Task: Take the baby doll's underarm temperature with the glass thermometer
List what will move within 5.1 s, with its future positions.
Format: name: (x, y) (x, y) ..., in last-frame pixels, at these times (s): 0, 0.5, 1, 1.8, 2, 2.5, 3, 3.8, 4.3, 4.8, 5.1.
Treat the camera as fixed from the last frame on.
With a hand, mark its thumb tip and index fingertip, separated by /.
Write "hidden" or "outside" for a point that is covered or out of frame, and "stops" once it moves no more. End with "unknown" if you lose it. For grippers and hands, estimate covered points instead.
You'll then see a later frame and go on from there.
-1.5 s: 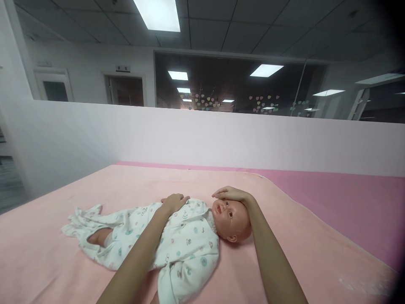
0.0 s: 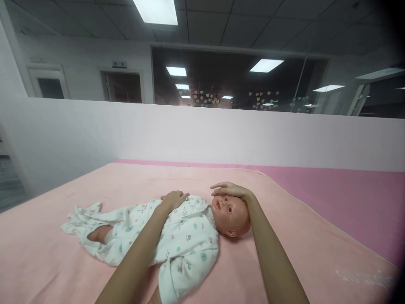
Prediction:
left hand: (188, 193)/(184, 200) (188, 193)/(184, 200) (188, 193)/(184, 200) (189, 193)/(185, 200) (189, 193)/(185, 200) (189, 193)/(185, 199) (188, 195)/(187, 197) (199, 204)/(199, 204) (192, 194)/(196, 193) (193, 194)/(194, 198) (196, 200)/(197, 208)
right hand: (215, 193)/(211, 189) (215, 192)/(211, 188) (216, 192)/(211, 186) (217, 195)/(222, 199) (216, 193)/(215, 196) (216, 192)/(213, 194) (216, 188)/(213, 189) (202, 198)/(202, 195) (198, 204)/(195, 197) (199, 205)/(196, 205) (215, 193)/(218, 201)

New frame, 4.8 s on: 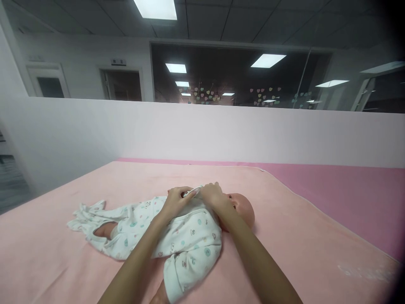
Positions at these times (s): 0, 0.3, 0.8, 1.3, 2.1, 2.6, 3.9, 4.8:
glass thermometer with blue end: hidden (206, 194) (224, 186) (222, 186) (215, 179) (217, 179) (190, 178) (252, 184)
left hand: (196, 191)/(197, 195) (199, 197)/(199, 204) (188, 221)/(192, 215) (166, 201)/(157, 208) (207, 209)/(199, 215) (207, 212)/(210, 210) (174, 181)/(171, 178) (207, 203)/(209, 204)
right hand: (201, 202)/(199, 202) (218, 190)/(221, 198) (233, 174)/(242, 188) (232, 174)/(234, 185) (230, 168)/(226, 176) (229, 168)/(227, 176) (211, 180)/(208, 182) (270, 194)/(266, 192)

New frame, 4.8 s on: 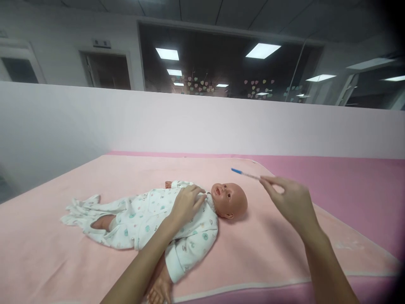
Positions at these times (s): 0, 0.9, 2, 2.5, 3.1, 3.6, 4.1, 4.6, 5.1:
glass thermometer with blue end: (247, 175) (258, 224) stops
left hand: (205, 194)/(206, 194) (201, 199)/(204, 201) (201, 201)/(207, 195) (200, 199)/(203, 201) (200, 200)/(202, 202) (200, 202)/(202, 199) (202, 201)/(202, 195) (193, 198)/(196, 194) (184, 201)/(187, 202)
right hand: (264, 183)/(260, 181) (212, 193)/(209, 198) (204, 201)/(197, 193) (204, 201)/(197, 197) (204, 201)/(201, 199) (206, 200)/(203, 200) (206, 201)/(200, 196) (204, 202)/(200, 197) (186, 207)/(183, 201)

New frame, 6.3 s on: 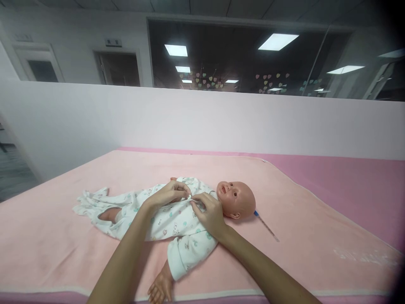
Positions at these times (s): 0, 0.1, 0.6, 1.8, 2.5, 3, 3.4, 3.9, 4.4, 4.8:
left hand: (189, 196)/(191, 199) (189, 197)/(191, 200) (190, 197)/(192, 201) (191, 202)/(192, 201) (188, 204)/(189, 205) (188, 200)/(189, 199) (179, 199)/(178, 203) (170, 204)/(173, 205) stops
right hand: (195, 201)/(192, 201) (195, 201)/(192, 200) (195, 201)/(191, 201) (195, 201)/(192, 201) (195, 201)/(194, 203) (191, 206)/(190, 202) (192, 203)/(191, 201) (172, 208)/(174, 204) (172, 211)/(173, 209) (177, 210)/(170, 208)

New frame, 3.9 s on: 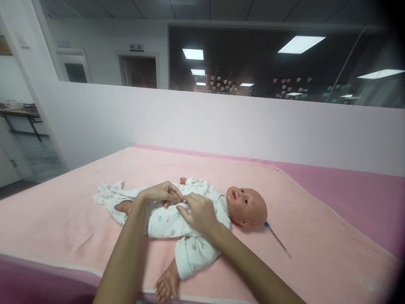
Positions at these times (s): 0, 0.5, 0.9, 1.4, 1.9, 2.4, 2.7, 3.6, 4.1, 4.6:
right hand: (182, 207)/(184, 203) (182, 209)/(183, 208) (186, 209)/(180, 206) (187, 204)/(184, 202) (187, 204)/(185, 203) (188, 203)/(185, 204) (188, 203)/(185, 205) (188, 204)/(185, 204) (190, 203)/(186, 204) (187, 205)/(185, 203)

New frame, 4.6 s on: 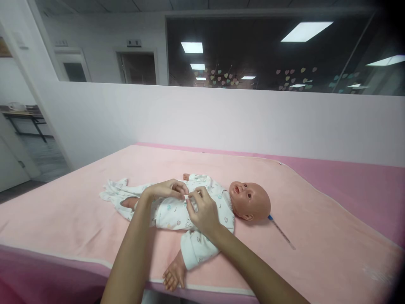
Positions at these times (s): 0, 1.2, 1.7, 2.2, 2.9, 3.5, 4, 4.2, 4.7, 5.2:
glass thermometer with blue end: (282, 232) (282, 232) (298, 189) (209, 125) (228, 121) (236, 123) (280, 131) (243, 123) (258, 140) (255, 152)
white patterned baby onesie: (181, 212) (186, 205) stops
left hand: (185, 199)/(189, 197) (217, 173)/(217, 176) (219, 155)/(219, 158) (193, 122)/(196, 132) (203, 129)/(203, 135) (212, 132)/(210, 138) (195, 125)/(201, 129) (187, 120)/(194, 125) (186, 119)/(191, 129) (213, 154)/(214, 162)
right hand: (190, 200)/(189, 198) (289, 227)/(289, 224) (306, 199)/(303, 205) (227, 135)/(224, 140) (247, 123)/(238, 125) (247, 122)/(238, 128) (275, 123)/(260, 137) (265, 124)/(254, 133) (252, 125)/(238, 137) (272, 155)/(265, 162)

